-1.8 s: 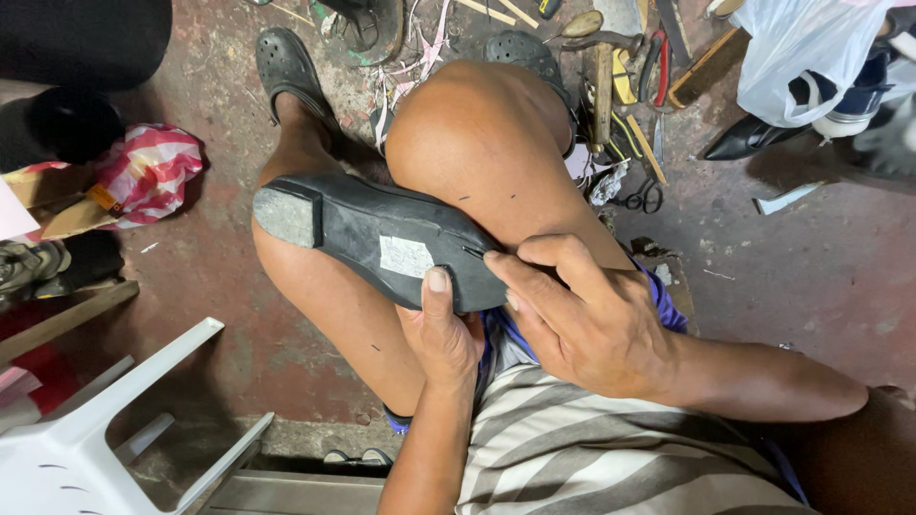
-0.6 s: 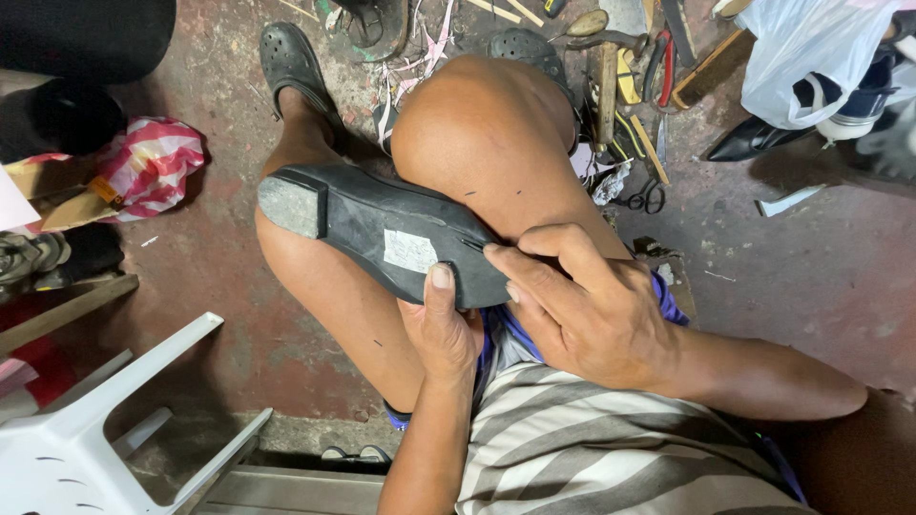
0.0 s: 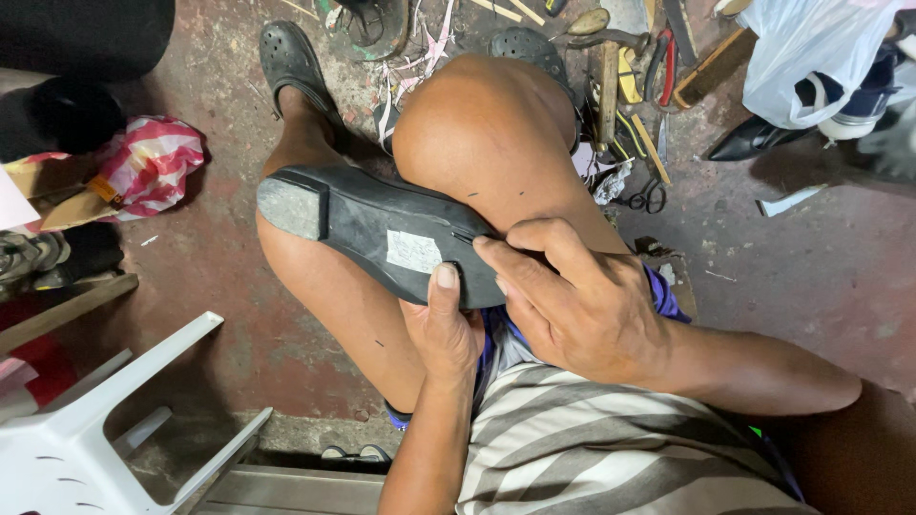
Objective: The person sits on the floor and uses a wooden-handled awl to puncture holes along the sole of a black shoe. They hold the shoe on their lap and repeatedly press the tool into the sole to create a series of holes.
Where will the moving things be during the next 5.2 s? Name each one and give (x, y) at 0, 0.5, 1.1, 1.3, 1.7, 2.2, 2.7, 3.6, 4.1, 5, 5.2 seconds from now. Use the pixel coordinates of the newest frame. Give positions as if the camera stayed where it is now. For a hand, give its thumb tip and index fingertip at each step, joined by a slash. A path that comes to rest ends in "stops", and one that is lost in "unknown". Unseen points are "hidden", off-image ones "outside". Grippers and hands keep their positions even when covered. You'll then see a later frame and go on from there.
black shoe with white sole label: (386, 237) (406, 232) (387, 236) (387, 235) (388, 236) (385, 237) (387, 237) (400, 244) stops
wooden-handled awl: (471, 242) (484, 249) (488, 253) (483, 251) (477, 248) (482, 252) (474, 243) (487, 270) (480, 264) (461, 255) (443, 249)
left hand: (448, 271)/(429, 234) (405, 262)/(435, 227) (435, 273)/(424, 239) (437, 272)/(426, 240) (440, 273)/(429, 239) (439, 275)/(424, 240) (445, 271)/(431, 239) (431, 293)/(433, 250) (449, 288)/(440, 253) stops
right hand: (511, 280)/(487, 242) (517, 285)/(502, 245) (516, 290)/(502, 252) (514, 289)/(498, 249) (510, 287)/(492, 247) (512, 295)/(495, 253) (508, 281)/(490, 243) (518, 305)/(500, 269) (512, 300)/(492, 262) (501, 290)/(473, 255) (486, 287)/(458, 251)

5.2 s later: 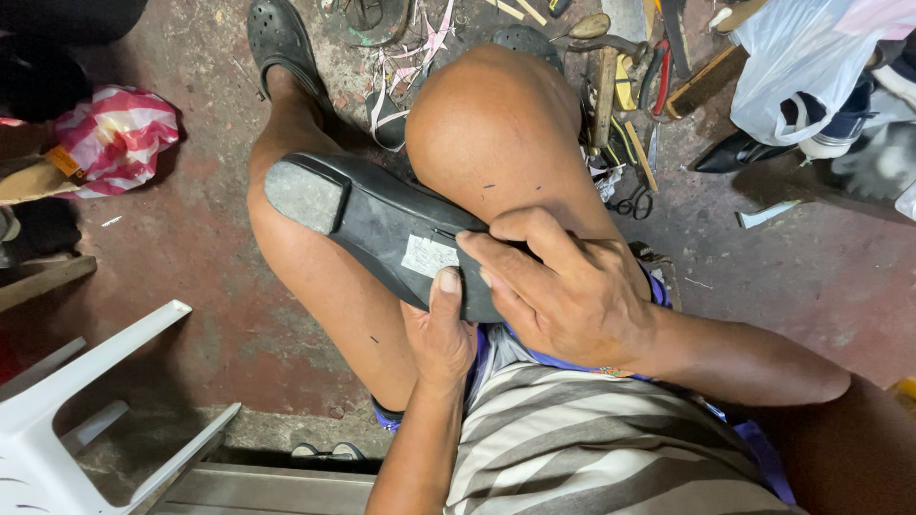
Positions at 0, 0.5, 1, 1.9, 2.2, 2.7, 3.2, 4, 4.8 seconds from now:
wooden-handled awl: (455, 236) (521, 264) (505, 275) (450, 235) (511, 266) (492, 271) (469, 248) (444, 239) (455, 248)
left hand: (448, 276)/(439, 240) (412, 265)/(414, 219) (423, 276)/(411, 233) (432, 275)/(418, 230) (408, 270)/(423, 226) (413, 272)/(404, 230) (416, 270)/(405, 227) (417, 268)/(407, 230) (422, 278)/(414, 236)
right hand: (497, 277)/(472, 238) (519, 269)/(497, 233) (514, 292)/(496, 256) (487, 276)/(467, 236) (506, 272)/(487, 232) (501, 288)/(480, 250) (500, 280)/(481, 245) (478, 275)/(459, 238) (490, 284)/(465, 247)

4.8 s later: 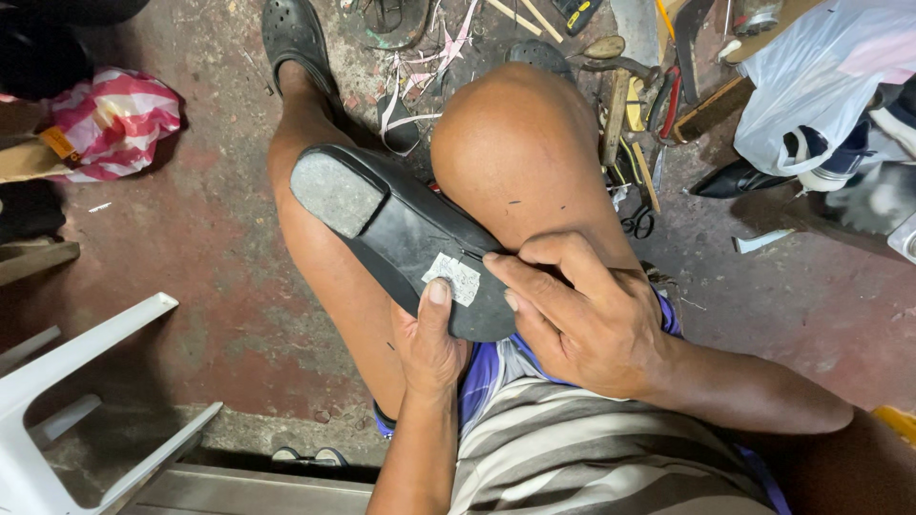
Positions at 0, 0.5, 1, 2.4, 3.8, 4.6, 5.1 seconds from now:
black shoe with white sole label: (411, 243) (412, 242) (408, 239) (274, 271) (318, 316) (421, 287) (493, 277)
wooden-handled awl: (484, 259) (477, 255) (462, 245) (480, 251) (290, 169) (433, 182) (571, 156)
left hand: (439, 286)/(431, 244) (445, 283)/(434, 241) (444, 278)/(436, 237) (279, 324)/(315, 256) outside (371, 340)/(327, 263) (471, 252)/(482, 223)
right hand: (515, 297)/(496, 258) (511, 289)/(493, 252) (494, 284)/(477, 244) (447, 285)/(436, 231) (295, 236)/(240, 155) (422, 243)/(401, 173) (561, 167)/(538, 137)

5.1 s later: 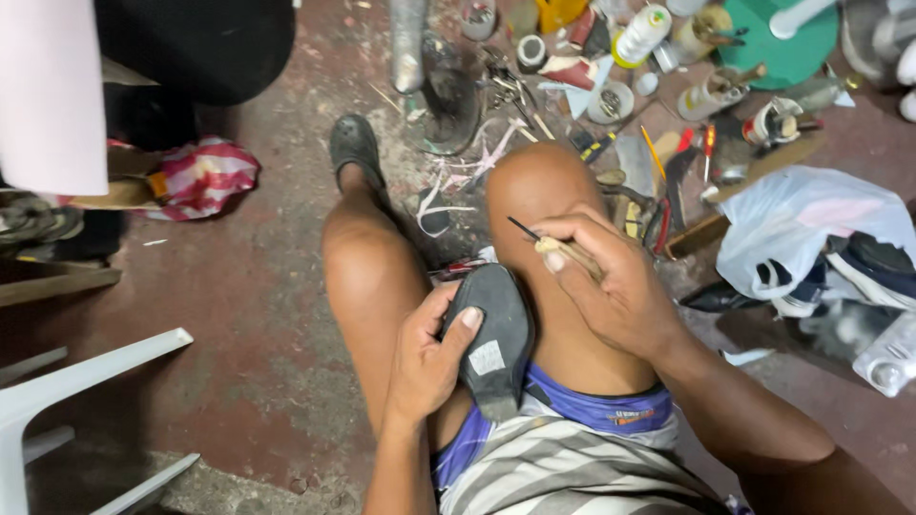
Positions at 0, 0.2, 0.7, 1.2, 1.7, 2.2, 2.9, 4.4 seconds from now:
black shoe with white sole label: (491, 338) (493, 322) (487, 320) (488, 319) (474, 341) (403, 361) stops
wooden-handled awl: (558, 250) (571, 280) (570, 289) (562, 301) (552, 312) (447, 355) (423, 357) (422, 335)
left hand: (476, 315)/(485, 294) (484, 298)/(490, 281) (485, 305)/(483, 282) (480, 298)/(479, 284) (422, 296)/(443, 281) (383, 347)/(374, 329) (379, 356)/(362, 327) (387, 358)/(373, 334)
right hand: (551, 257)/(536, 234) (560, 286)/(547, 252) (563, 297)/(548, 265) (559, 308)/(541, 274) (556, 326)/(539, 284) (459, 368)/(433, 334) (441, 372)/(416, 338) (456, 361)/(428, 328)

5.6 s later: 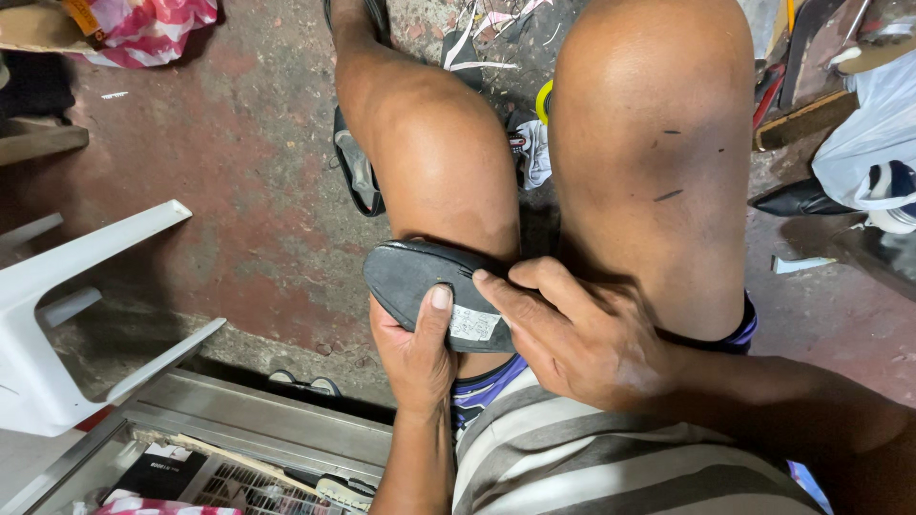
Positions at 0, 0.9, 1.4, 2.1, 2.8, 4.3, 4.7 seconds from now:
black shoe with white sole label: (455, 299) (455, 301) (478, 295) (467, 283) stops
wooden-handled awl: (472, 275) (459, 274) hidden hidden (469, 259) (475, 257) (467, 252)
left hand: (440, 290)/(418, 265) (446, 292)/(426, 267) (440, 275)/(445, 250) (454, 273)/(444, 234) (449, 272)/(441, 234) (456, 270)/(447, 238) (457, 268)/(450, 234)
right hand: (520, 322)/(484, 276) (507, 315)/(469, 273) (515, 305)/(484, 259) (521, 300)/(492, 262) (516, 299)/(481, 259) (521, 299)/(488, 256) (515, 297)/(479, 256)

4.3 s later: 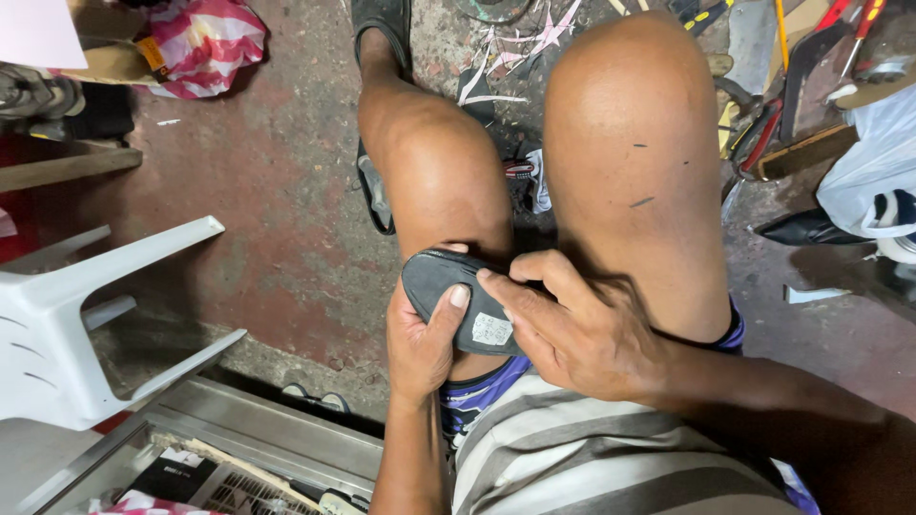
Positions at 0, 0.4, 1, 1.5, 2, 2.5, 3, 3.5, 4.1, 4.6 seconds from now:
left hand: (461, 288)/(454, 258) (462, 286)/(456, 254) (456, 289)/(455, 257) (462, 289)/(461, 258) (464, 290)/(462, 254) (471, 291)/(466, 257) (480, 296)/(476, 260) (479, 294)/(458, 242) (477, 294)/(460, 246) (480, 300)/(466, 251)
right hand: (520, 316)/(489, 274) (514, 314)/(480, 273) (512, 314)/(481, 270) (506, 308)/(469, 271) (514, 308)/(482, 269) (514, 311)/(478, 274) (517, 302)/(487, 264) (524, 316)/(496, 278) (520, 313)/(489, 275) (519, 305)/(490, 269)

